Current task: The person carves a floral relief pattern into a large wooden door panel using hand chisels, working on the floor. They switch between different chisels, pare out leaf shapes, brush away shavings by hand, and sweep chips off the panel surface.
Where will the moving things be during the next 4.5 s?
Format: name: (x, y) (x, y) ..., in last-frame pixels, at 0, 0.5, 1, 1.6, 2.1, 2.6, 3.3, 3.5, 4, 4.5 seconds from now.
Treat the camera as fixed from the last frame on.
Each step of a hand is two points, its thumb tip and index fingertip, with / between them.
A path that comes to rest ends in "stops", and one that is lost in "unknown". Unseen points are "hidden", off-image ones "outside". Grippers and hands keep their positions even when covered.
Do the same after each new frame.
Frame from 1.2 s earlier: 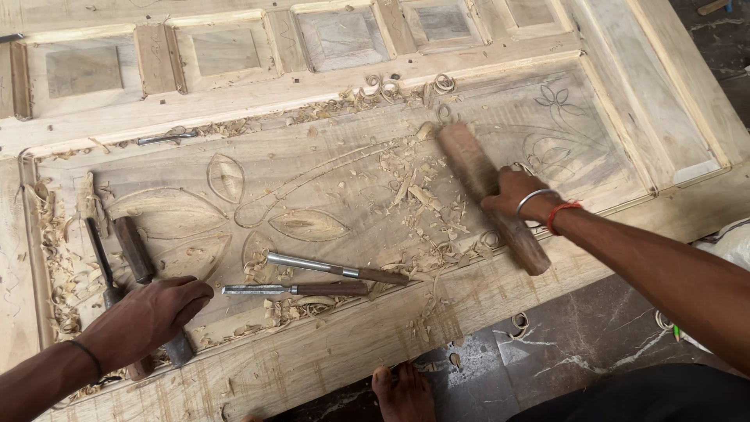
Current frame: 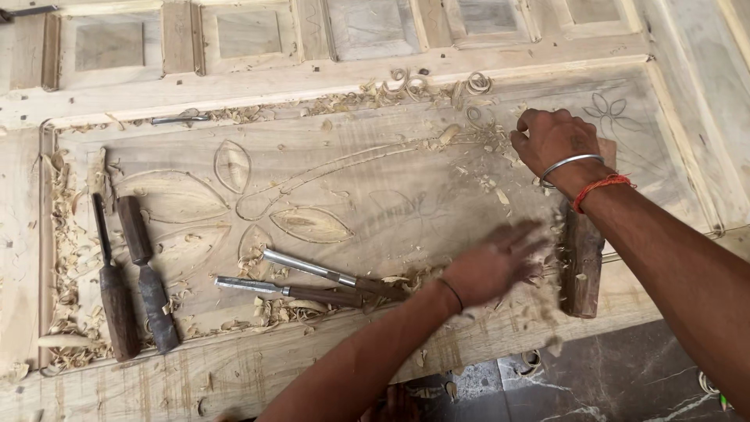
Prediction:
carved wooden door: (357, 182) (357, 182) (357, 182) (357, 182) (265, 187) (289, 179) (299, 182) stops
pile of wood shavings: (527, 264) (530, 262) (466, 268) stops
left hand: (535, 271)/(546, 237) (499, 289)/(505, 261) outside/(229, 402) outside outside (193, 391)/(150, 378) (122, 421)/(82, 400) (57, 382)/(24, 345) (249, 353)/(248, 324) (195, 292)/(197, 247)
right hand: (513, 140)/(526, 132) (468, 142)/(475, 137) (460, 148)/(465, 144) (425, 282)/(423, 291) (253, 386)/(255, 402) (314, 370)/(314, 367) (461, 316)/(471, 307) (427, 338)/(432, 270) (424, 379)/(423, 297) (445, 214)/(456, 180)

